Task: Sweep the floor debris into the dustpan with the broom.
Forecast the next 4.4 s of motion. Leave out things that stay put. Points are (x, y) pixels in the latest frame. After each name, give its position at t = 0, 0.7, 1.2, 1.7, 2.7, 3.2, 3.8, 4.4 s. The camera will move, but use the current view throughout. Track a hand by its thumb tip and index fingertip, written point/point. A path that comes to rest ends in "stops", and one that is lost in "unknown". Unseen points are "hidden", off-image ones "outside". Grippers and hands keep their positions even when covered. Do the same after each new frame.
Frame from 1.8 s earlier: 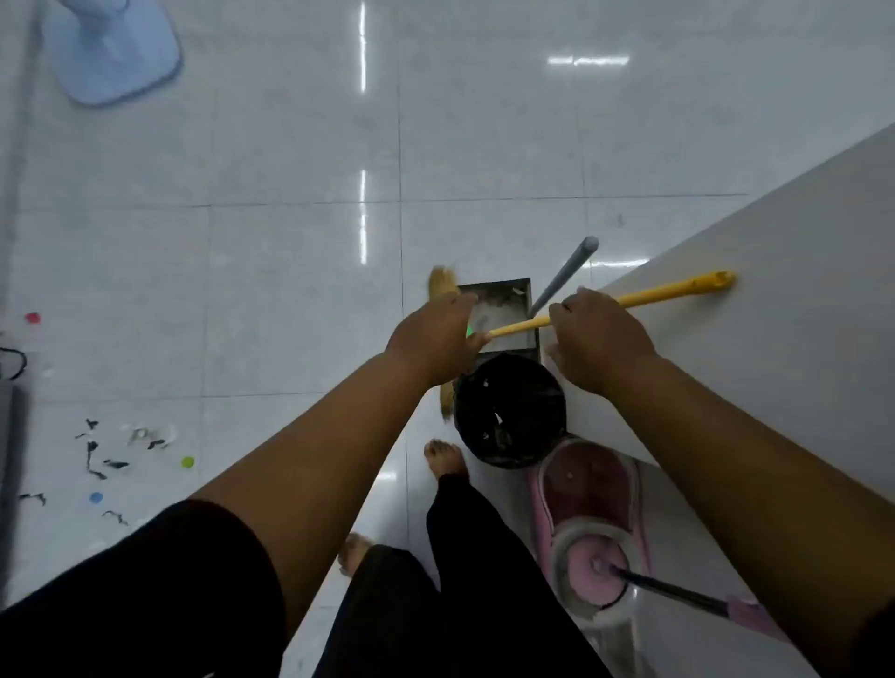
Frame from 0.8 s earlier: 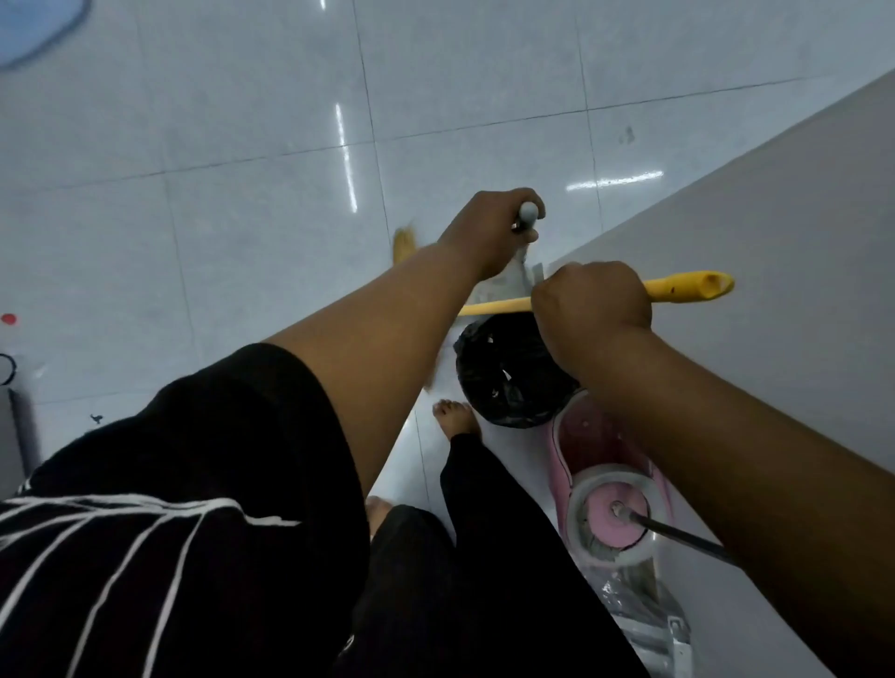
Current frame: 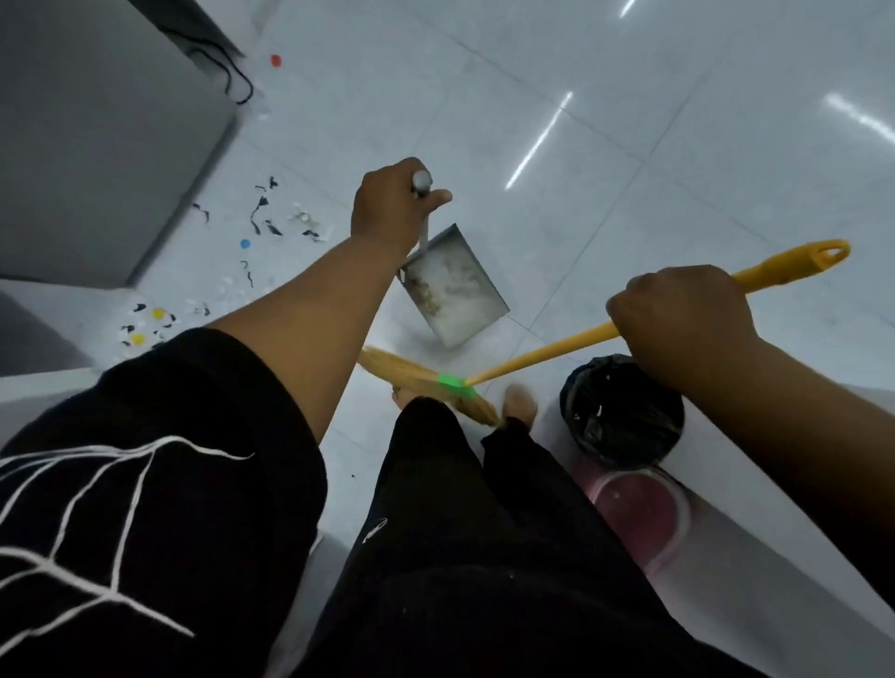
straw broom with yellow handle: (524, 361) (444, 291) (435, 264) (480, 343) (371, 344) (254, 261) (219, 217) (177, 123)
metal dustpan with long handle: (450, 284) (295, 305) (315, 330) (299, 333) (237, 348) (166, 348) (169, 345) (178, 302)
paper scraps and bottle caps debris: (224, 273) (224, 273) (224, 273) (224, 273) (224, 273) (224, 273) (224, 273) outside
left hand: (444, 193)/(422, 198) (265, 272)/(248, 276) (260, 321)/(259, 311) (258, 341)/(253, 337) (202, 356)/(192, 350) (126, 369)/(127, 367) (123, 400)/(127, 384) (122, 352)/(121, 344)
right hand: (650, 325)/(644, 328) (527, 253)/(526, 254) (532, 280)/(524, 266) (537, 373)/(543, 366) (424, 370)/(433, 371) (342, 270)/(342, 247) (264, 205)/(274, 208) (253, 49)/(256, 47)

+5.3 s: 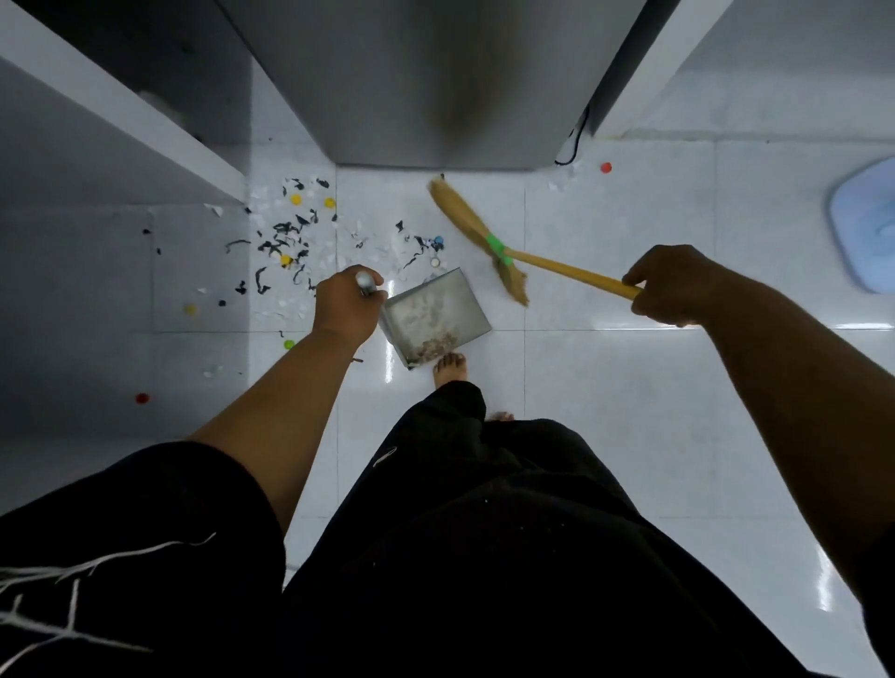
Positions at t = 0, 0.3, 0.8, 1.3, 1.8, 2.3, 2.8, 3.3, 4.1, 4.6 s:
straw broom with yellow handle: (531, 260) (631, 223) (768, 139) (712, 157) (685, 177) (562, 214) (506, 286) (435, 313) (452, 251) (528, 177)
metal dustpan with long handle: (434, 317) (464, 272) (549, 220) (567, 228) (545, 256) (468, 332) (404, 387) (383, 411) (400, 399) (420, 345)
paper scraps and bottle caps debris: (315, 245) (322, 235) (322, 235) (443, 171) (411, 204) (361, 239) (320, 283) (297, 301) (295, 297) (313, 262)
left hand: (379, 291)/(379, 283) (413, 248)/(416, 240) (486, 212)/(490, 204) (509, 223)/(503, 217) (482, 280)/(482, 270) (412, 369)/(408, 359) (358, 434)/(354, 421) (343, 457)/(342, 445) (354, 429)/(350, 425) (376, 400)/(372, 390)
right hand: (647, 297)/(632, 291) (746, 270)/(730, 264) (861, 173)/(861, 175) (849, 167)/(829, 163) (768, 181)/(762, 186) (673, 200)/(665, 196) (569, 276)/(573, 280) (491, 305)/(495, 313) (580, 230)/(559, 215) (604, 155)/(605, 151)

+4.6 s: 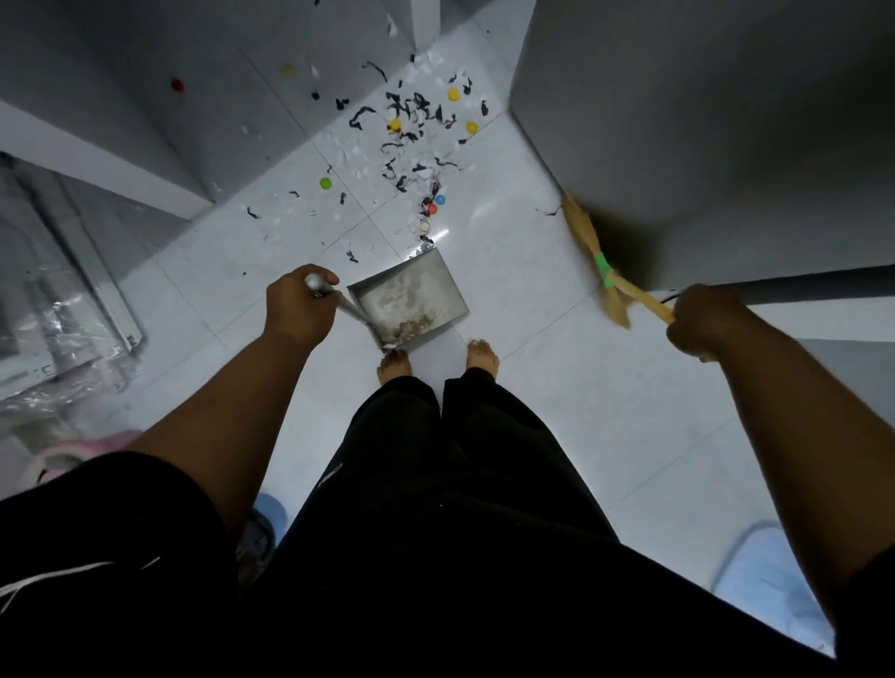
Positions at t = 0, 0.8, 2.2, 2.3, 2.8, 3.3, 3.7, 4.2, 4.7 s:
straw broom with yellow handle: (618, 282) (450, 219) (37, 386) (53, 397) (191, 322) (50, 437) (62, 517) (118, 414) (217, 269)
metal dustpan with long handle: (407, 298) (333, 327) (186, 471) (191, 475) (201, 469) (187, 489) (175, 517) (186, 495) (180, 420)
paper scraps and bottle caps debris: (408, 147) (341, 169) (55, 318) stops
left hand: (330, 295)/(337, 285) (262, 358)/(262, 343) (148, 532)/(148, 523) (154, 540)/(154, 531) (173, 537)/(166, 527) (169, 553)/(167, 546) (184, 583)/(169, 586) (181, 562)/(173, 558) (154, 485)/(144, 480)
right hand: (682, 332)/(686, 331) (567, 262)/(557, 246) (129, 342)/(130, 333) (128, 351)/(138, 349) (254, 278)/(271, 279) (131, 376)/(131, 366) (91, 466)/(109, 461) (181, 361)/(193, 365) (303, 243)/(299, 245)

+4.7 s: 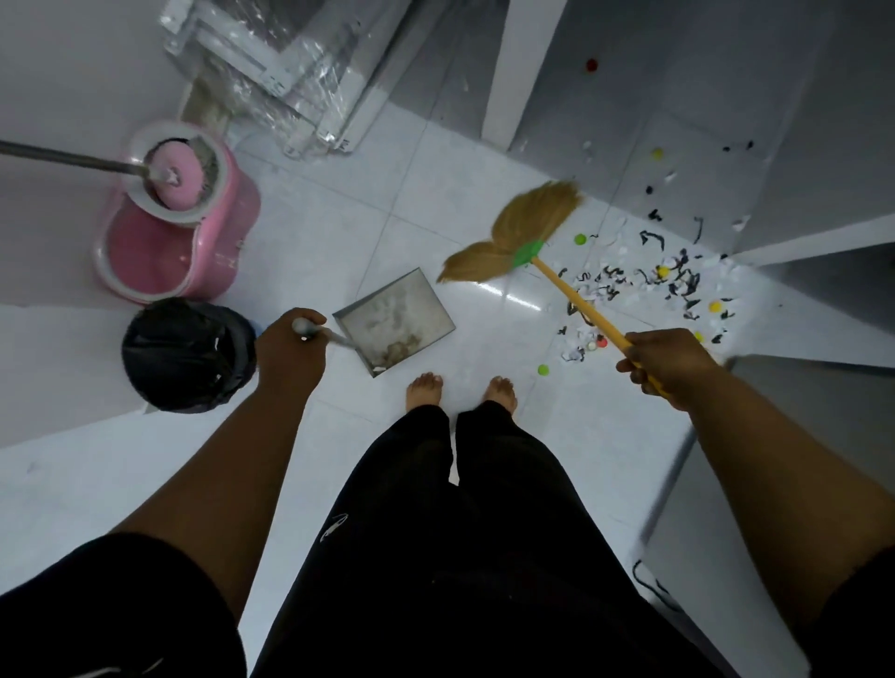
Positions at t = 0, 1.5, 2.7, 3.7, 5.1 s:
straw broom with yellow handle: (548, 274) (412, 180) (589, 208) (706, 36) (665, 278)
metal dustpan with long handle: (394, 320) (307, 220) (471, 238) (525, 172) (540, 201)
paper scraps and bottle caps debris: (643, 287) (643, 287) (647, 279) (616, 275) (633, 302)
left hand: (321, 334)/(325, 326) (228, 219)/(233, 207) (396, 217)/(403, 208) (454, 144)/(468, 133) (480, 154)/(496, 144)
right hand: (630, 351)/(621, 343) (471, 263)/(463, 270) (644, 281)/(631, 287) (734, 126)/(723, 123) (669, 389)/(664, 381)

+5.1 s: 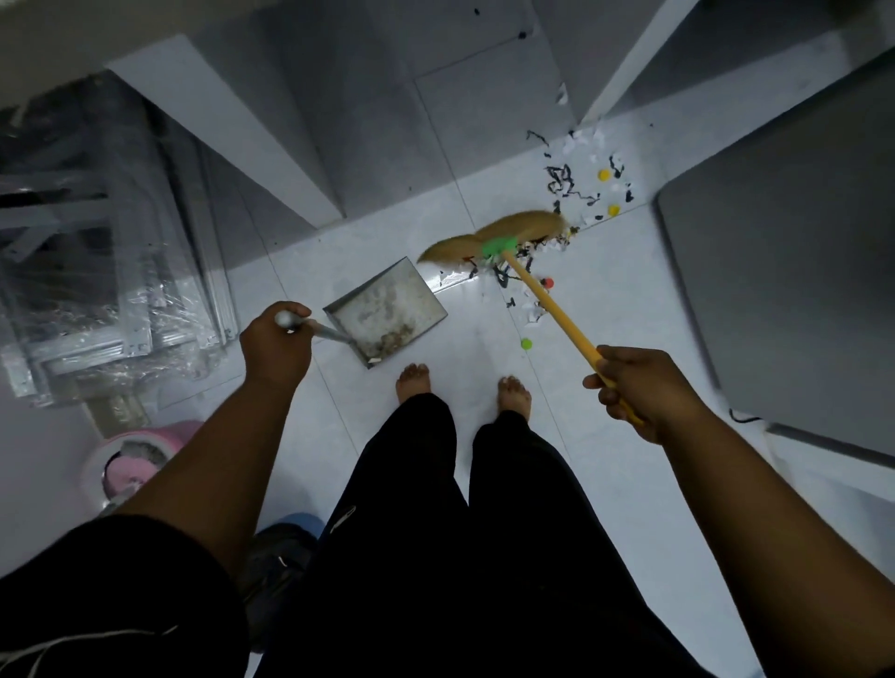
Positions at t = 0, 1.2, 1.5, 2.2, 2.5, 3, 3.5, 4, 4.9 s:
straw broom with yellow handle: (526, 277) (608, 268) (678, 179) (633, 272) (561, 303) (558, 269) (513, 281) (496, 245) (505, 276)
metal dustpan with long handle: (385, 312) (468, 323) (499, 313) (491, 331) (441, 348) (399, 330) (395, 317) (393, 317) (390, 334)
paper scraps and bottle caps debris: (538, 245) (594, 273) (608, 264) (593, 280) (541, 310) (505, 314) (494, 295) (490, 296) (476, 323)
left hand: (310, 326)/(313, 315) (387, 317)/(395, 308) (414, 314)/(422, 305) (401, 333)/(411, 321) (366, 332)/(373, 325) (330, 313)/(332, 305) (327, 291)/(330, 281) (320, 284)/(322, 273) (317, 312)/(326, 299)
right hand: (604, 364)/(597, 351) (682, 373)/(672, 354) (742, 264)/(727, 263) (679, 347)/(669, 352) (655, 401)/(634, 408) (655, 377)/(646, 364) (582, 364)/(575, 369) (587, 343)/(583, 319) (610, 387)/(608, 359)

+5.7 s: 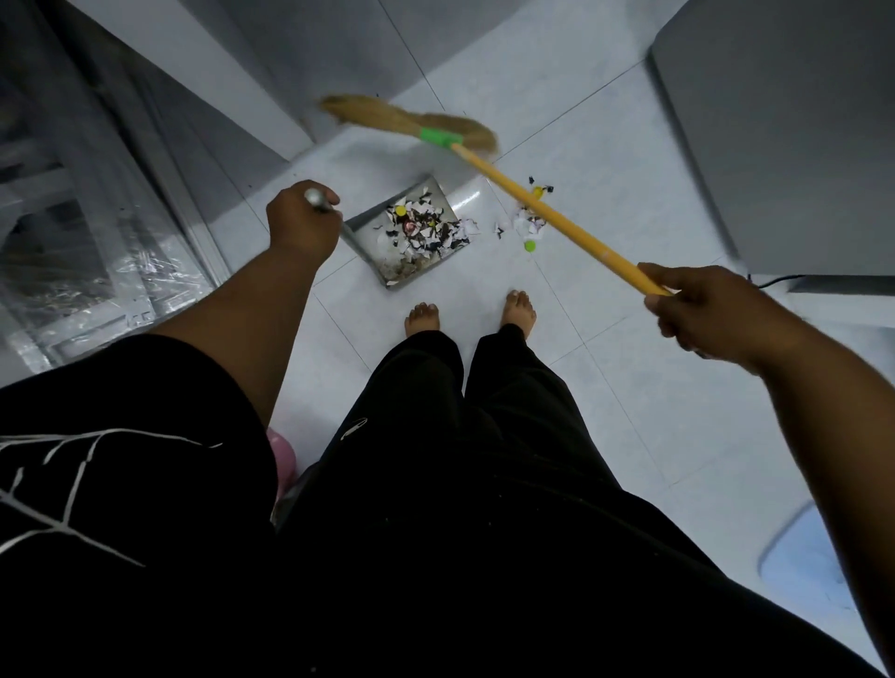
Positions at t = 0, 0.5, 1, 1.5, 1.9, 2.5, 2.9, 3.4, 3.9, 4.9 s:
straw broom with yellow handle: (489, 171) (524, 227) (538, 202) (492, 237) (509, 164) (413, 169) (329, 234) (414, 255) (326, 238) (425, 146)
metal dustpan with long handle: (406, 232) (428, 243) (425, 245) (419, 256) (396, 261) (333, 281) (325, 280) (320, 291) (317, 290) (355, 253)
paper scraps and bottle caps debris: (427, 228) (444, 242) (445, 244) (438, 251) (413, 254) (343, 274) (334, 272) (333, 285) (327, 284) (358, 259)
left hand: (329, 218)/(339, 203) (367, 216)/(374, 209) (351, 223)/(361, 210) (343, 236)/(356, 223) (311, 258)/(321, 242) (251, 291)/(244, 284) (244, 288)/(242, 279) (230, 315)/(235, 299) (226, 318)/(229, 301) (225, 347)/(204, 333)
right hand: (649, 295)/(637, 264) (616, 328)/(602, 328) (676, 341)/(662, 311) (608, 351)/(590, 332) (652, 276)/(630, 257) (510, 237)/(507, 240) (522, 288)/(498, 266) (526, 325)/(508, 324) (522, 315)/(490, 291) (586, 209)/(575, 185)

